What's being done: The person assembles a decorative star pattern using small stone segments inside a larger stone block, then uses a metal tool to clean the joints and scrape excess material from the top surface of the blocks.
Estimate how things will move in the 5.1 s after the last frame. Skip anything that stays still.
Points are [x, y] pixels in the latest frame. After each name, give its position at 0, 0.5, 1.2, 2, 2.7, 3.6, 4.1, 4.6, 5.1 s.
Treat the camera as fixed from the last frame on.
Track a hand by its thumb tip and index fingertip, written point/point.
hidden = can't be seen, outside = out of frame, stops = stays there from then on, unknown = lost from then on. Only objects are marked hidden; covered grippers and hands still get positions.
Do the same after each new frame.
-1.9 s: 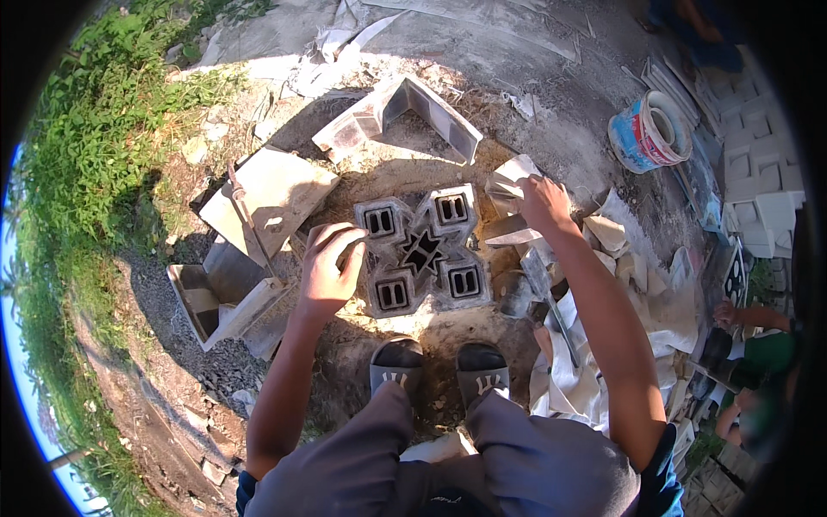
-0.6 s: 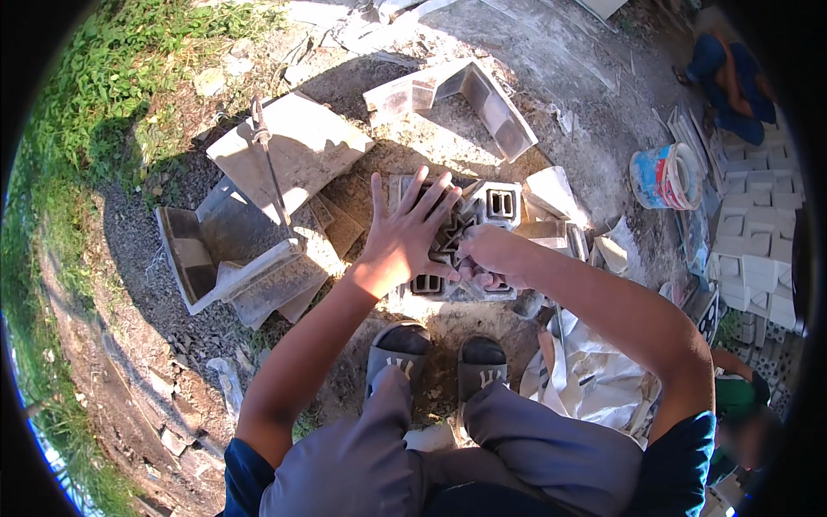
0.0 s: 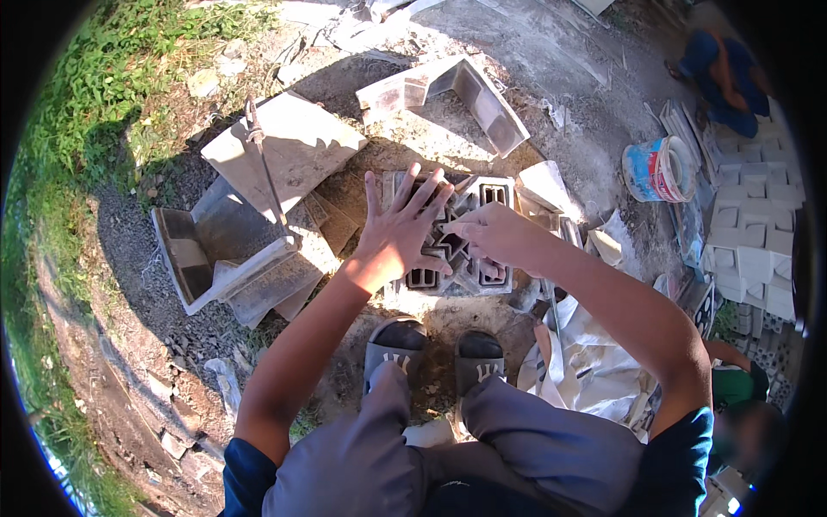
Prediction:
small thin metal tool: [447, 227] [517, 239] [502, 241] hidden hidden hidden hidden hidden hidden
left hand: [446, 270]/[446, 185] [399, 238]/[385, 223] [408, 238]/[394, 230] [430, 222]/[419, 165] [415, 221]/[430, 171] [415, 221]/[435, 174] stops
right hand: [469, 227]/[463, 240] [507, 235]/[506, 228] [497, 239]/[498, 232] [489, 218]/[486, 169] [490, 218]/[476, 171] [490, 219]/[477, 175] stops

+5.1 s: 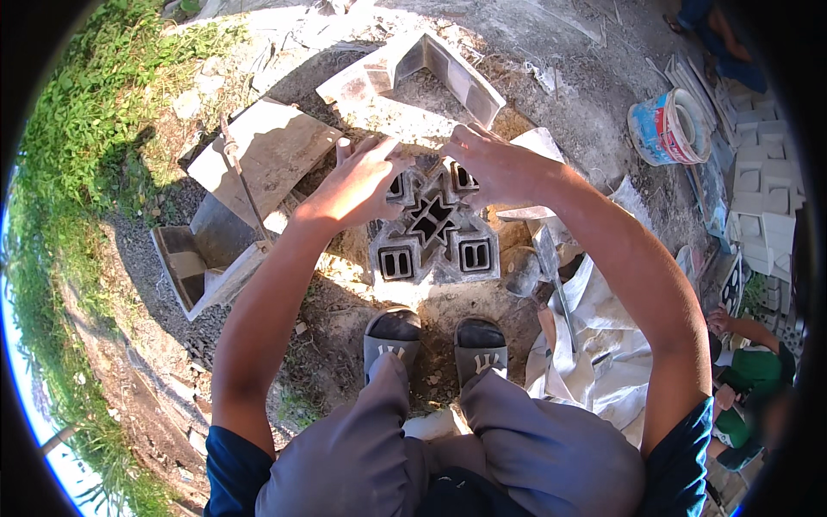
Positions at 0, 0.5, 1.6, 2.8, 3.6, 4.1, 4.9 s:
left hand: [393, 213]/[411, 161] [393, 211]/[411, 161] [391, 207]/[406, 154] [397, 208]/[413, 164] [412, 291]/[392, 226] [416, 285]/[404, 229] [429, 277]/[388, 212]
right hand: [475, 204]/[449, 153] [478, 202]/[450, 151] [477, 198]/[438, 154] [475, 195]/[448, 166] [467, 284]/[471, 222] [456, 282]/[470, 220] [450, 279]/[470, 224]

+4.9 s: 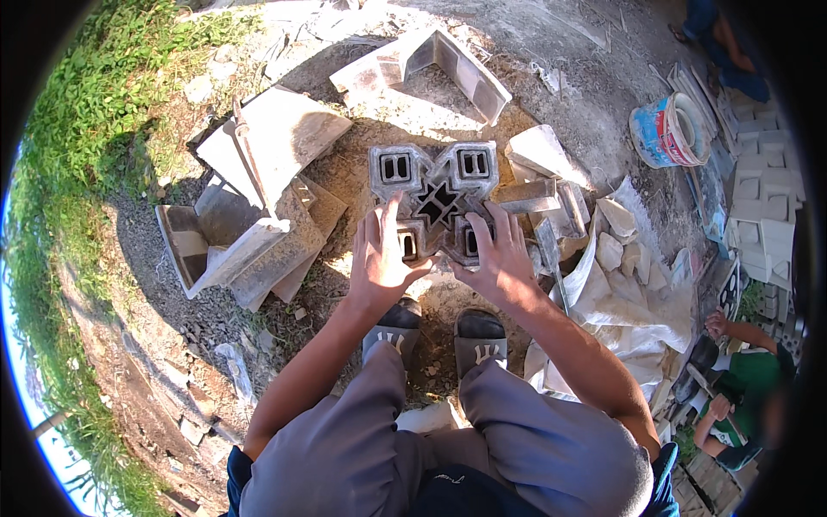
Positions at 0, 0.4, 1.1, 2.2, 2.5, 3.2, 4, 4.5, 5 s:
left hand: [431, 264]/[394, 198] [429, 259]/[393, 206] [431, 259]/[400, 211] [430, 255]/[387, 200] [401, 193]/[383, 139] [399, 186]/[395, 152] [385, 175]/[392, 154] [386, 168]/[398, 149] [439, 168]/[426, 145]

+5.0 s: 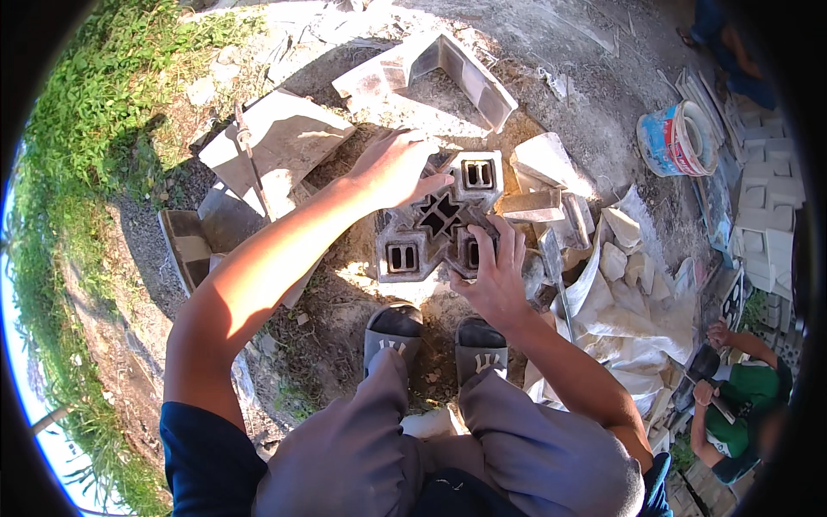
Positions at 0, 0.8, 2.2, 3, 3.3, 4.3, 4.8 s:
left hand: [446, 176]/[433, 153] [448, 173]/[450, 166] [486, 155]/[472, 153] [474, 165]/[472, 151] [473, 160]/[474, 159] [416, 161]/[393, 162] [422, 154]/[389, 165]

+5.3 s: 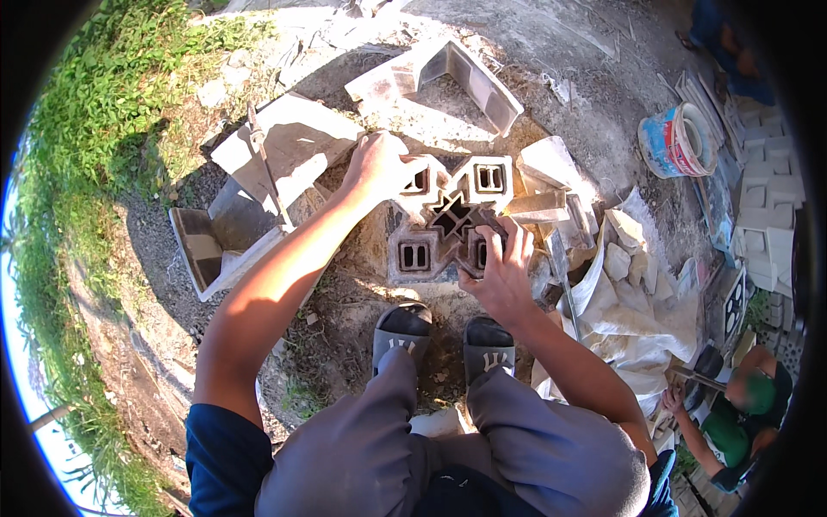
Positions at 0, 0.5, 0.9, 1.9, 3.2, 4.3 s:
left hand: [427, 162]/[402, 164] [424, 168]/[403, 167] [423, 166]/[404, 167] [434, 163]/[404, 164] [425, 171]/[413, 165] [467, 251]/[449, 168]
right hand: [467, 272]/[481, 227] [465, 274]/[485, 228] [464, 273]/[488, 219] [464, 240]/[458, 224] [463, 238]/[472, 234] [464, 214]/[470, 211]

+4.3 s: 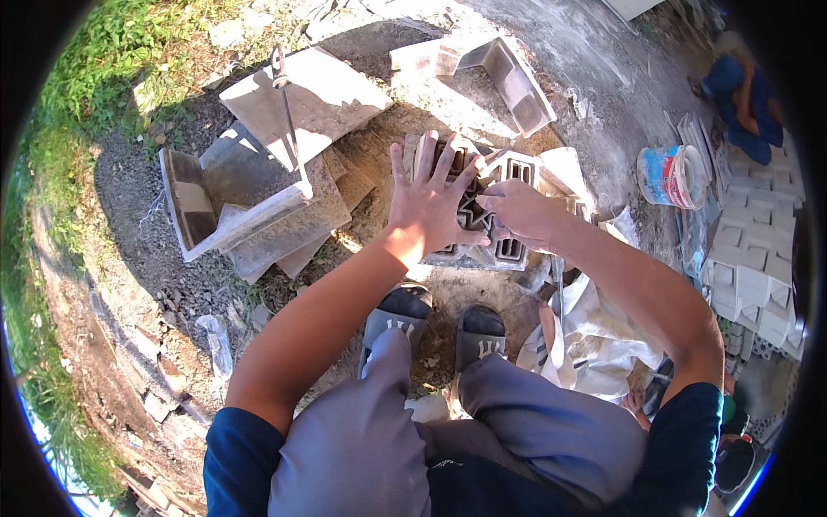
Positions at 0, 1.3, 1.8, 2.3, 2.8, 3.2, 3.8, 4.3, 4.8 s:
left hand: [479, 240]/[476, 157] [442, 266]/[449, 205] [480, 261]/[499, 210] [480, 257]/[507, 219] [492, 263]/[502, 217] [498, 263]/[504, 222] [491, 257]/[499, 225] [487, 264]/[500, 222] [478, 268]/[501, 220]
right hand: [484, 203]/[483, 202] [503, 265]/[510, 245] [504, 230]/[488, 231] [510, 232]/[506, 233] [503, 226]/[495, 231] [507, 214]/[496, 229] [511, 219]/[496, 222] [519, 218]/[500, 217] [494, 254]/[524, 218]

